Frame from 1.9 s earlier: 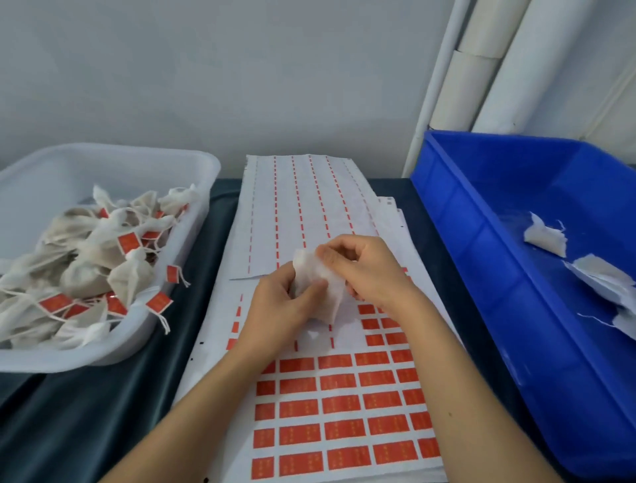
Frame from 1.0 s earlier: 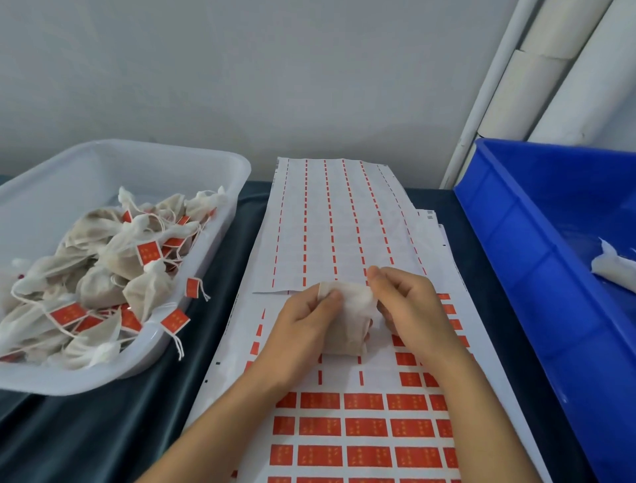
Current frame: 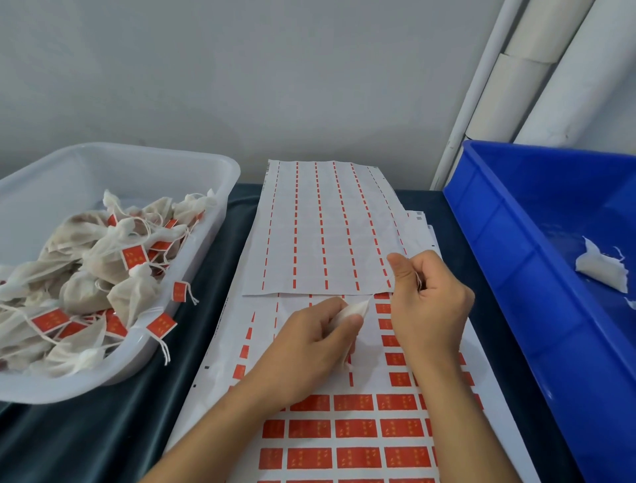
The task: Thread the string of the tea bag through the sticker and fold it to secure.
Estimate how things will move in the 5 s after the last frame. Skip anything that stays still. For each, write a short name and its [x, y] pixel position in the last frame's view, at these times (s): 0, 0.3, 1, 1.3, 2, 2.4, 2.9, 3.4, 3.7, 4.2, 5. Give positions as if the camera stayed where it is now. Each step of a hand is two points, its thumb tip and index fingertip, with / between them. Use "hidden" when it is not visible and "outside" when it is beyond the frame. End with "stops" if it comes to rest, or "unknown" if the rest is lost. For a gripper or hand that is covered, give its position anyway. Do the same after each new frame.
white cloth tea bag with string: [347, 321] [349, 320] [347, 322] [331, 314] [316, 299] [332, 322] [333, 310] [322, 294] [322, 294] [315, 296] [321, 311]
left hand: [360, 311]/[355, 336] [366, 314]/[368, 329] [344, 300]/[359, 326] [332, 290]/[345, 320] [316, 272]/[341, 278] [340, 298]/[347, 325] [340, 303]/[344, 313] [326, 286]/[332, 292] [327, 283]/[332, 293] [324, 291]/[331, 300] [332, 286]/[343, 306]
right hand: [393, 254]/[399, 275] [413, 247]/[407, 274] [401, 249]/[384, 267] [369, 270]/[355, 248] [342, 284]/[335, 290] [338, 285]/[340, 286] [339, 283]/[341, 285] [333, 290]/[328, 293] [333, 294]/[328, 299] [334, 292]/[328, 280] [337, 299]/[331, 288]

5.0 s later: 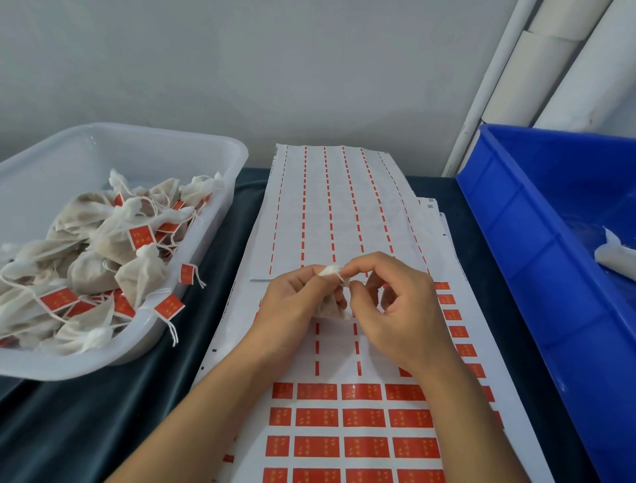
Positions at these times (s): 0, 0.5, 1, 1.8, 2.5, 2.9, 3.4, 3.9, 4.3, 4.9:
white cloth tea bag with string: [330, 297] [330, 297] [332, 296] [337, 303] [340, 313] [347, 314] [339, 332] stops
left hand: [341, 271]/[352, 293] [337, 272]/[350, 290] [341, 265]/[352, 288] [353, 275]/[363, 282] [357, 285]/[375, 292] [362, 289]/[380, 292] [359, 288]/[365, 305] [354, 282]/[359, 294] stops
right hand: [346, 285]/[341, 274] [343, 288]/[344, 272] [351, 276]/[351, 271] [387, 259]/[392, 258] [392, 256]/[393, 255] [394, 254]/[399, 253] [380, 270]/[380, 272] [378, 292]/[406, 286] [368, 295]/[401, 288] [374, 288]/[397, 284]

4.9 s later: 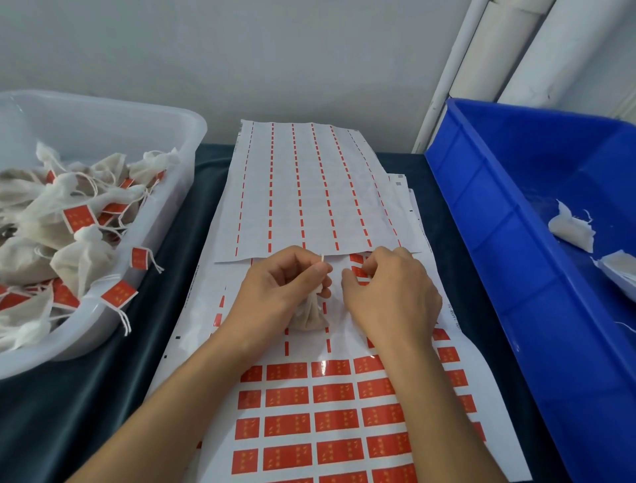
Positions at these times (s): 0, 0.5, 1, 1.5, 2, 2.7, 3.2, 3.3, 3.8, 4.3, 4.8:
red sticker label: hidden hidden hidden hidden hidden hidden hidden hidden hidden [354, 218] [338, 247]
left hand: [325, 261]/[331, 273] [327, 262]/[333, 275] [327, 262]/[332, 274] [326, 263]/[332, 274] [326, 263]/[331, 274] [327, 261]/[332, 274] [323, 259]/[331, 271] [321, 257]/[329, 269] [317, 251]/[330, 267] [315, 252]/[330, 265] [319, 258]/[333, 269]
right hand: [343, 265]/[366, 260] [346, 266]/[361, 265] [355, 263]/[365, 260] [360, 260]/[368, 259] [359, 259]/[368, 259] [355, 256]/[368, 264] [381, 248]/[385, 261] [392, 240]/[392, 254] [371, 223]/[364, 224] [368, 219]/[356, 218] [340, 242]/[337, 232]

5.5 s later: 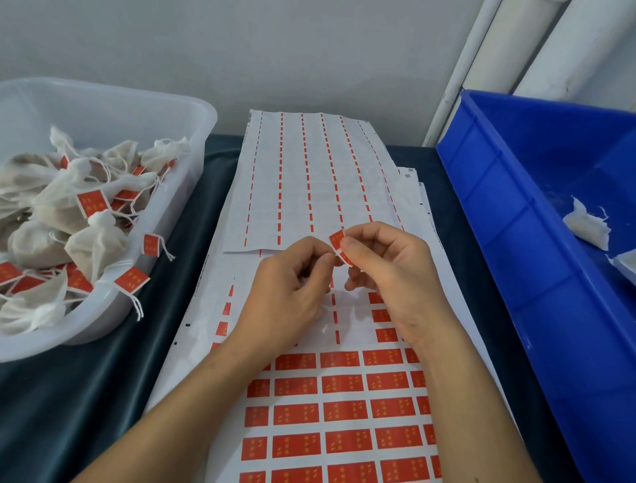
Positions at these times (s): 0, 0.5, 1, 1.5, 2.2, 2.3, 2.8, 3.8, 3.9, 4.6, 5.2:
white cloth tea bag with string: [320, 311] [320, 311] [319, 311] [317, 309] [309, 310] [311, 308] [310, 310] [308, 309] [308, 309] [310, 309] [292, 274]
red sticker label: [341, 247] [340, 247] [341, 248] [332, 246] [324, 243] [327, 246] [329, 252] [326, 245] [325, 242] [322, 237] [326, 231]
left hand: [331, 251]/[344, 261] [328, 252]/[342, 265] [329, 251]/[342, 263] [326, 250]/[341, 262] [322, 245]/[332, 261] [319, 247]/[330, 261] [316, 250]/[327, 266] [317, 244]/[325, 260] [316, 242]/[324, 260] [323, 242]/[333, 254] [325, 245]/[321, 229]
right hand: [345, 241]/[342, 235] [344, 241]/[342, 235] [343, 242]/[342, 237] [337, 241]/[335, 237] [331, 242]/[328, 236] [334, 241]/[329, 234] [342, 237]/[330, 229] [357, 226]/[352, 202] [362, 220]/[362, 193] [335, 237]/[327, 237] [338, 235]/[328, 235]

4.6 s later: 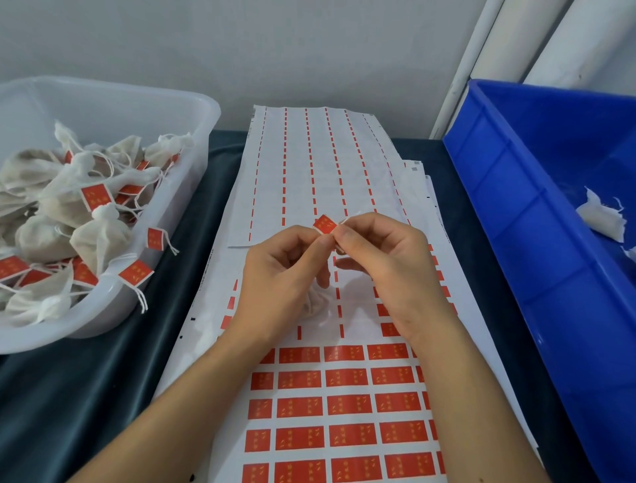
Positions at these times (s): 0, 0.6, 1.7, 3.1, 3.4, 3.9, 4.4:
white cloth tea bag with string: [316, 301] [297, 266] [288, 262] [309, 301] stops
red sticker label: [327, 228] [331, 223] [328, 233] [330, 240] [332, 240] [326, 236] [323, 235]
left hand: [328, 233]/[339, 246] [330, 236]/[327, 221] [315, 234]/[324, 227] [319, 232]/[335, 239] [320, 232]/[328, 233] [314, 229]/[323, 235] [310, 227]/[322, 234]
right hand: [340, 228]/[332, 228] [343, 226]/[334, 226] [331, 239]/[332, 217] [330, 239]/[330, 227] [329, 237]/[332, 229] [325, 238]/[325, 224] [328, 242]/[320, 219]

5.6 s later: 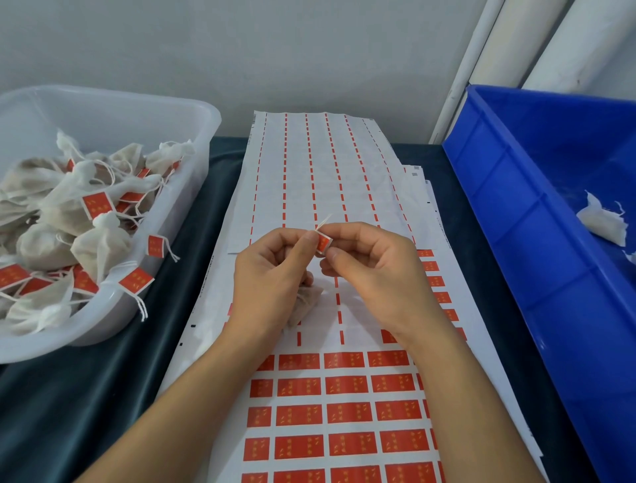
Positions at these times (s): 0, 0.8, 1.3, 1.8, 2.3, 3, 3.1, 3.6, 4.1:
white cloth tea bag with string: [305, 304] [306, 303] [306, 305] [311, 305] [314, 302] [317, 301] [317, 300] [317, 300] [289, 265]
red sticker label: [323, 242] [324, 246] [329, 246] [334, 245] [334, 254] [335, 254] [333, 254] [330, 256] [338, 245]
left hand: [310, 233]/[321, 240] [313, 233]/[321, 242] [316, 239]/[326, 247] [327, 246]/[332, 253] [325, 250]/[329, 257] [326, 248]/[330, 256] [325, 248]/[330, 257] [323, 252]/[329, 262] [308, 252]/[309, 254]
right hand: [327, 249]/[320, 227] [332, 243]/[321, 227] [344, 238]/[325, 234] [340, 238]/[332, 239] [338, 242]/[331, 247] [339, 241]/[333, 246] [337, 243]/[332, 247] [332, 248]/[326, 252] [341, 234]/[341, 234]

